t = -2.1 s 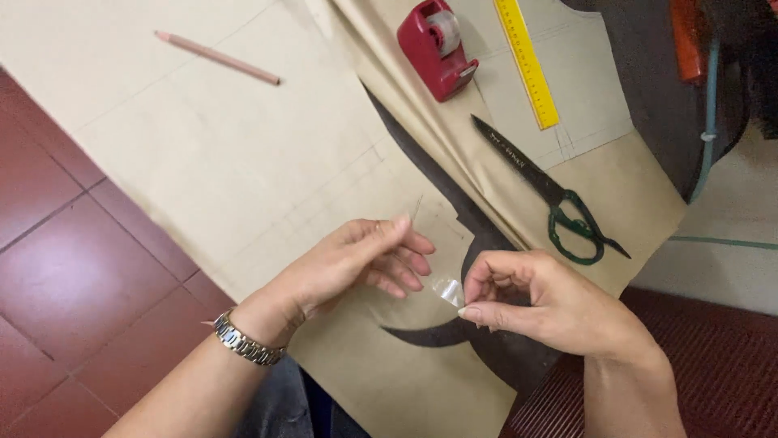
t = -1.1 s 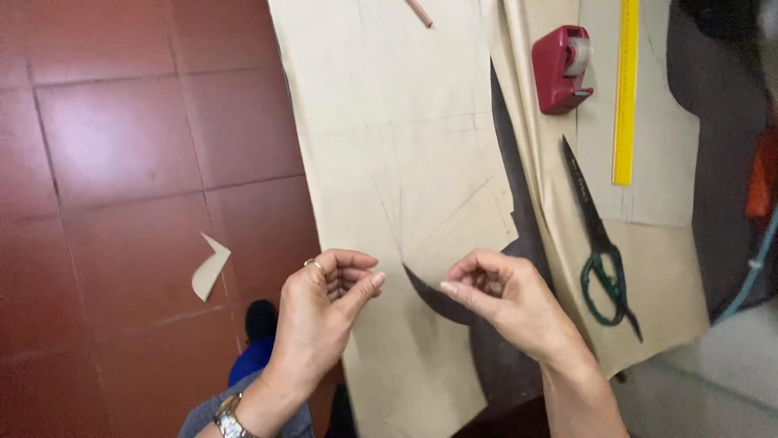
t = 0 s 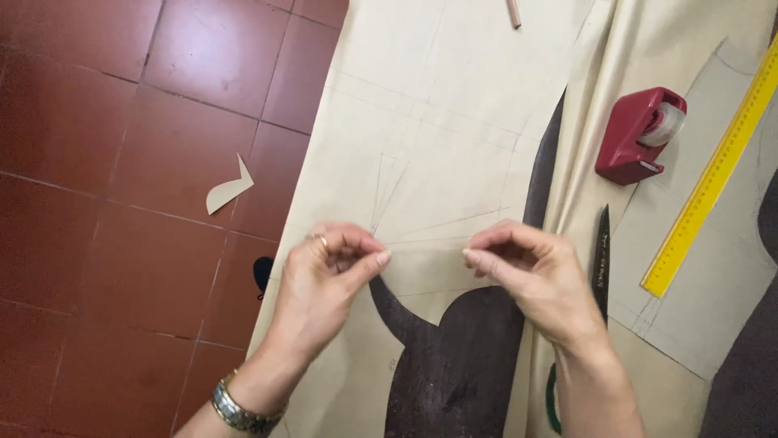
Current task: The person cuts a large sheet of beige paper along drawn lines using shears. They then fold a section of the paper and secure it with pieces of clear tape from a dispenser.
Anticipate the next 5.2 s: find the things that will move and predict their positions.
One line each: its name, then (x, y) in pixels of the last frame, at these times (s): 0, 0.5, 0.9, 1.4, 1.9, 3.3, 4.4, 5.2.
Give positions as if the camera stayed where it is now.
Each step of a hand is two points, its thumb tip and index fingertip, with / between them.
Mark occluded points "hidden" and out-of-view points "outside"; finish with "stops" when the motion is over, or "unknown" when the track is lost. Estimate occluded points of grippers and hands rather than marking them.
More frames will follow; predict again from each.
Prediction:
long strip of clear tape: (427, 253) (434, 215) (428, 225) (416, 231) (410, 232) (411, 236) (423, 228) hidden
left hand: (385, 256)/(378, 253) (396, 214)/(390, 212) (391, 226)/(385, 226) (376, 238)/(364, 229) (368, 242)/(363, 234) (372, 245)/(365, 243) (361, 280)/(392, 229) (632, 188)/(717, 83)
right hand: (466, 260)/(467, 253) (473, 216)/(476, 211) (466, 222)/(471, 218) (453, 224)/(463, 202) (446, 224)/(456, 203) (440, 226)/(455, 214) (511, 205)/(518, 208) (667, 153)/(652, 161)

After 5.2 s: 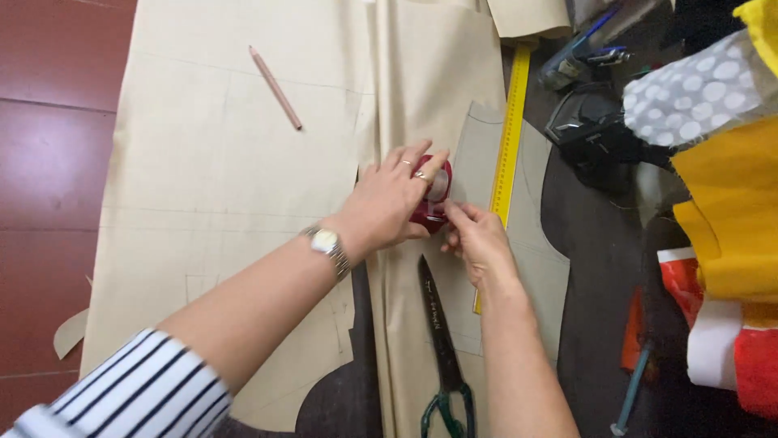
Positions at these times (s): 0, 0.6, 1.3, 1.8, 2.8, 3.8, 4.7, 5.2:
short strip of clear tape: hidden (438, 232) (434, 228) (422, 273) (316, 344) (298, 307) stops
left hand: (421, 239)/(442, 151) (419, 234)/(445, 168) (413, 231)/(440, 165) (408, 278)/(406, 259) (282, 361)/(287, 367) (261, 328)/(259, 321) (268, 322)/(259, 325) (272, 324)/(259, 323)
right hand: (443, 202)/(439, 209) (435, 231)/(438, 236) (433, 231)/(435, 234) (428, 284)/(421, 290) (310, 363)/(313, 358) (280, 322)/(285, 323) (286, 320)/(293, 318) (291, 319)/(298, 318)

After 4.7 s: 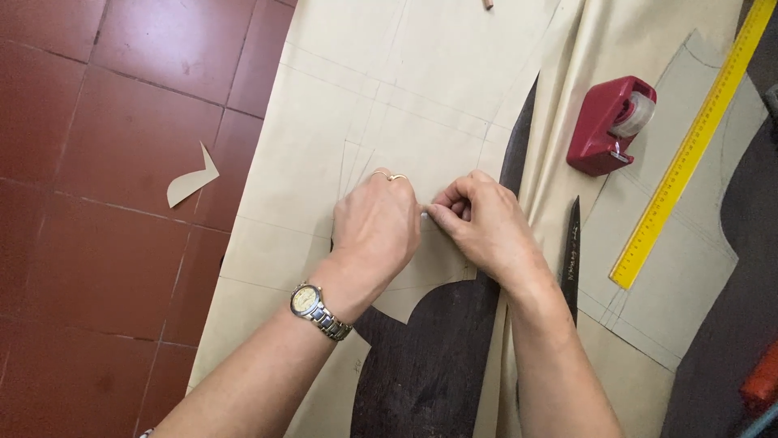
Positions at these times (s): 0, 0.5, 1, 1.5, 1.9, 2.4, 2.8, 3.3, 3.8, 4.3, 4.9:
green-handled shears: (569, 286) (569, 286) (569, 286) (569, 286) (569, 286) (569, 286) (571, 336) (573, 337) (586, 341) (645, 393) outside
left hand: (412, 209)/(399, 210) (415, 213)/(400, 208) (409, 216)/(401, 204) (411, 223)/(423, 217) (377, 250)/(398, 220) (156, 325)/(168, 289) (216, 353)/(219, 310) (211, 355)/(208, 309) (208, 358)/(207, 312) (198, 364)/(201, 312) (138, 339)/(166, 280)
right hand: (433, 212)/(438, 213) (435, 213)/(440, 215) (444, 211)/(458, 210) (447, 195)/(462, 205) (432, 201)/(462, 203) (608, 341)/(611, 340) (554, 396)/(585, 369) (546, 388)/(580, 353) (560, 397)/(597, 361) (564, 414)/(560, 391) outside

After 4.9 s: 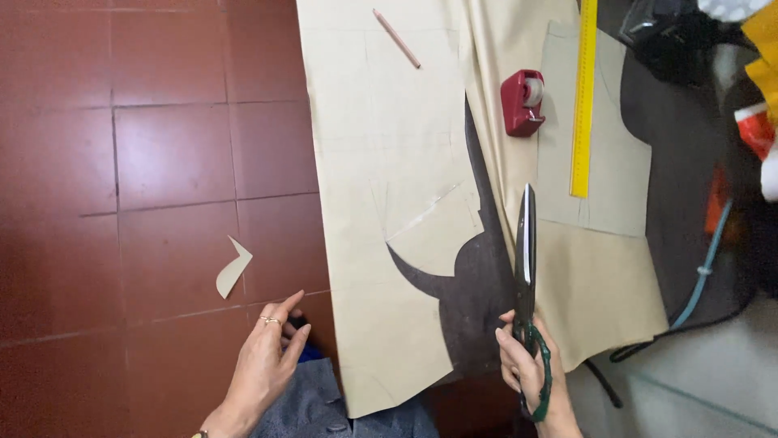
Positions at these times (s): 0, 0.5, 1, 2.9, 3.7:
green-handled shears: (525, 298) (488, 338) (488, 321) (508, 343) (557, 218)
left hand: (305, 330)/(304, 293) (298, 271)/(306, 234) (363, 227)/(380, 212) (426, 218)/(455, 195) (428, 219)/(455, 195)
right hand: (499, 329)/(500, 323) (467, 368)/(470, 367) (479, 343)/(482, 355) (534, 363)/(481, 369) (539, 247)/(561, 233)

